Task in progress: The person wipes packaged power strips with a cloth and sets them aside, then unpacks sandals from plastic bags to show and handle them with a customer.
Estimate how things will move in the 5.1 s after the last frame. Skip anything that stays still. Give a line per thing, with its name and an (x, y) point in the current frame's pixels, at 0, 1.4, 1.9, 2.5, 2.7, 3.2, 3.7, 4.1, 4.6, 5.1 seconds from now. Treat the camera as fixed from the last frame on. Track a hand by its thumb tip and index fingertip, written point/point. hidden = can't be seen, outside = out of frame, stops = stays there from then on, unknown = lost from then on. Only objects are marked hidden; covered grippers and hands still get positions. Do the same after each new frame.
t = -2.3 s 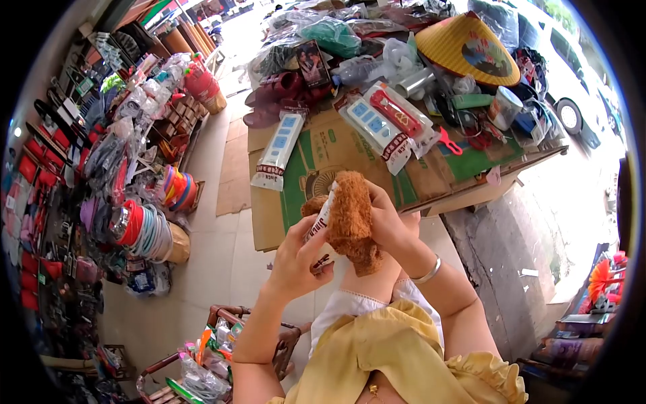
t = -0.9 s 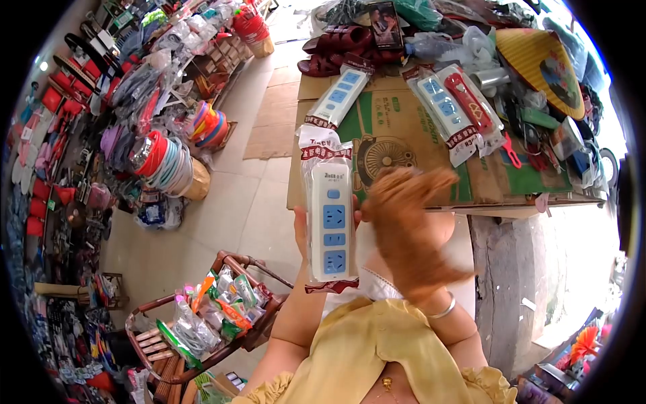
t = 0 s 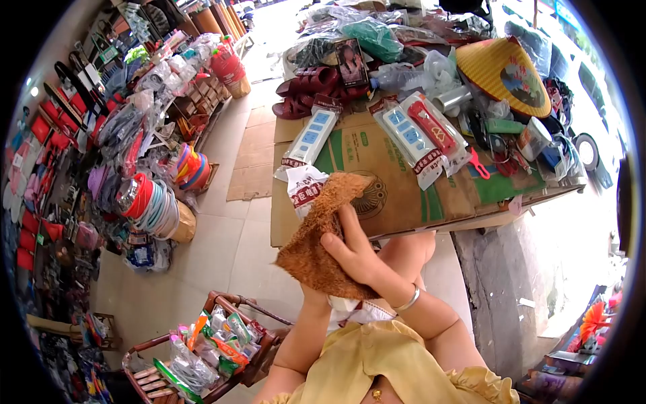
brown cloth: (318, 242) (380, 247) (377, 244) (361, 258) (359, 250) (354, 265) (324, 271) (347, 242) (362, 234) (364, 230)
packaged white and blue power strip: (308, 197) (251, 233) (242, 236) (277, 240) (248, 242) (278, 255) (317, 243) (323, 296) (176, 361) (168, 381)
left hand: (305, 244)/(312, 221) (240, 234)/(237, 218) (243, 239)/(229, 222) (272, 245)/(269, 224) (250, 248)/(240, 232) (293, 264)/(289, 241) (343, 274)/(336, 244) (326, 315)/(319, 277) (178, 360)/(169, 356) (167, 384)/(157, 383)
right hand: (322, 243)/(331, 207) (420, 207)/(396, 196) (372, 225)/(362, 219) (351, 220)/(334, 217) (355, 211)/(333, 217) (361, 219)/(345, 220) (327, 243)/(333, 215) (335, 209)/(328, 209) (346, 205)/(340, 198) (348, 199)/(343, 186)

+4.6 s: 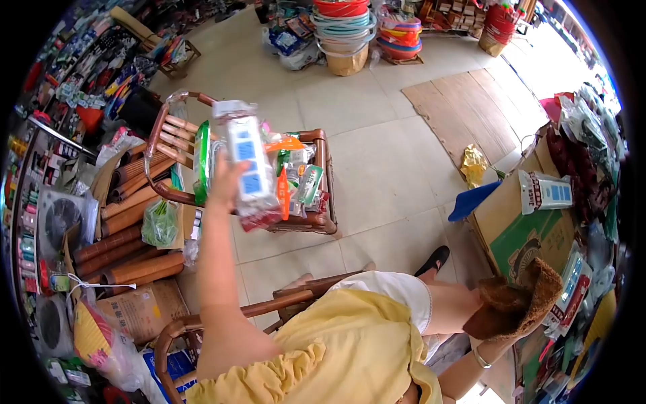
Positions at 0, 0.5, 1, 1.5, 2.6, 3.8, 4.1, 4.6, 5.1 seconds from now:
brown cloth: (519, 303) (513, 296) (510, 300) hidden (543, 344) (516, 360) (523, 328) (518, 316) (520, 327)
packaged white and blue power strip: (246, 164) (194, 154) (201, 145) stops
packaged white and blue power strip: (548, 192) (548, 192) (548, 192) (548, 192) (548, 192) (554, 235) (552, 307) (533, 304) (479, 321)
left hand: (248, 164)/(239, 145) (190, 154)/(181, 144) (204, 151)/(194, 142) (225, 151)/(210, 136) (317, 142)/(312, 120) (542, 254)/(550, 230) (529, 326)/(543, 297) (487, 330)/(518, 308) (452, 321)/(485, 307)

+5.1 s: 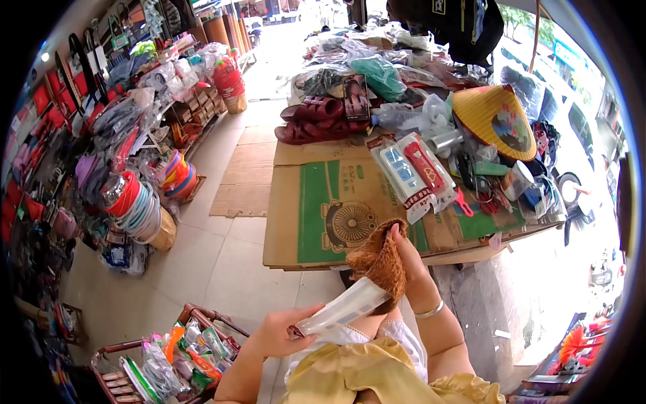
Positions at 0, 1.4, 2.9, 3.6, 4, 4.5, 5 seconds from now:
brown cloth: (382, 265) (400, 240) (388, 246) (367, 266) (378, 254) (392, 249) (349, 270)
packaged white and blue power strip: (343, 307) (317, 271) (301, 262) (305, 270) (308, 272) (258, 269) (271, 277)
left hand: (311, 336)/(317, 305) (270, 311)/(273, 282) (264, 315)/(261, 286) (271, 315)/(268, 288) (268, 322)/(266, 291) (225, 317)/(225, 296) (239, 315)/(245, 302)
right hand: (393, 225)/(374, 228) (430, 218)/(406, 203) (420, 223)/(395, 211) (370, 247)/(358, 230) (383, 249)/(374, 225) (379, 233)/(383, 214) (337, 264)/(328, 249)

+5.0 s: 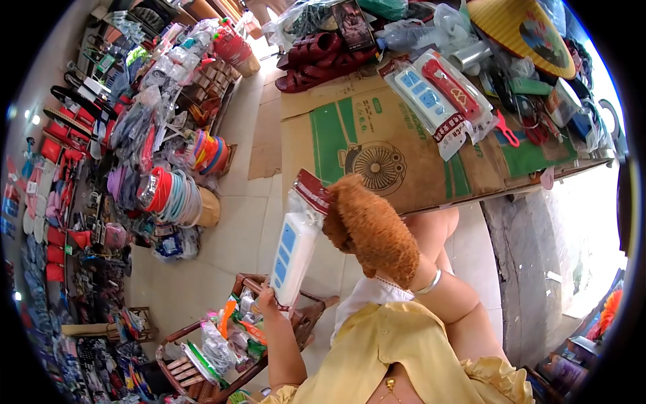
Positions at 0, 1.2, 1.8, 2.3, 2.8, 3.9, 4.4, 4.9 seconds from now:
brown cloth: (369, 230) (385, 228) (379, 247) (383, 246) (377, 259) (315, 271) (300, 276) (348, 261)
packaged white and blue power strip: (296, 242) (312, 234) (358, 203) (354, 216) (328, 236) (267, 255) (333, 304) (327, 270)
left hand: (267, 289)/(275, 273) (312, 277)/(323, 266) (347, 269)/(335, 236) (345, 278)/(332, 240) (316, 268)/(304, 246) (276, 265)/(266, 246) (340, 286)/(331, 259) (335, 289)/(320, 259)
right hand: (354, 226)/(343, 208) (361, 224)/(358, 189) (363, 207)/(345, 197) (363, 198)/(352, 185) (364, 215)/(365, 188) (311, 296)/(306, 253) (285, 267)/(283, 240) (347, 185)/(325, 208)

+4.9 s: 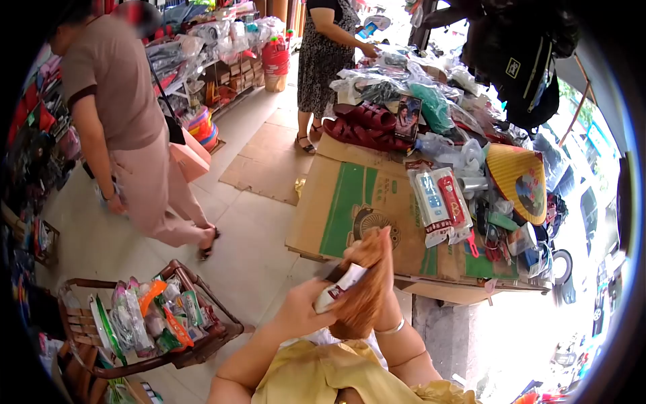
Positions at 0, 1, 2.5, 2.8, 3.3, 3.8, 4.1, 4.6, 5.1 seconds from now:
brown cloth: (363, 285) (338, 271) (362, 281) (363, 284) (386, 284) (388, 285) (392, 287) (392, 290) (380, 294)
packaged white and blue power strip: (340, 288) (300, 286) (296, 310) (307, 312) (348, 298) (352, 297) (353, 299) (352, 302) (340, 304)
left hand: (340, 305)/(337, 277) (314, 290)/(306, 267) (309, 308)/(300, 286) (317, 317)/(312, 293) (59, 302)/(47, 305) unknown
right hand: (389, 231)/(364, 240) (336, 265)/(329, 256) (346, 281)/(351, 260) (340, 287)/(345, 263) (361, 282)/(382, 246) (365, 289)/(386, 248) (367, 296)/(390, 252) (362, 299)/(384, 252) (345, 301)/(378, 253)

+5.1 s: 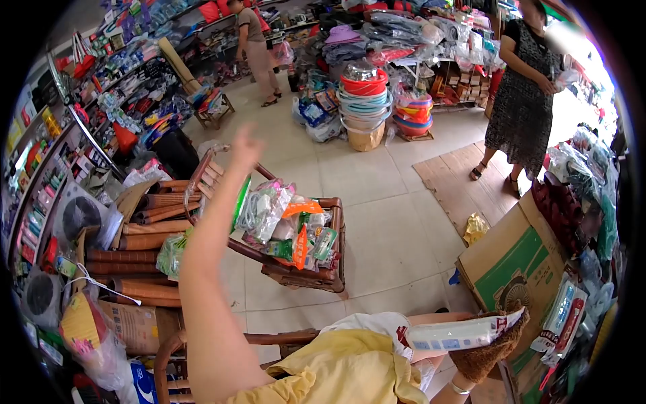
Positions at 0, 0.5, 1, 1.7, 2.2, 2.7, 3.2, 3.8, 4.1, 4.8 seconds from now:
brown cloth: (489, 349) (475, 334) (487, 316) (453, 305) (466, 302) (442, 322) (454, 320) (432, 325) (441, 329) (524, 315)
packaged white and blue power strip: (459, 333) (458, 310) (444, 245) (468, 248) (462, 308) (466, 242) (446, 267) (237, 182) (233, 186) (238, 186)
left hand: (260, 149)/(253, 131) (432, 333)/(459, 306) (429, 255)/(447, 248) (439, 257)/(459, 269) (441, 301)/(453, 292) (443, 248)/(446, 229) (426, 256)/(448, 260) (240, 184)/(230, 174) (230, 184)/(223, 174) (293, 220)/(289, 207)
right hand: (465, 334)/(515, 316) (456, 311)/(497, 303) (436, 309)/(500, 280) (438, 312)/(465, 284) (457, 304)/(461, 287) (428, 302)/(440, 285) (472, 296)/(468, 294) (439, 303)/(458, 290) (451, 304)/(464, 297) (547, 305)/(556, 300)

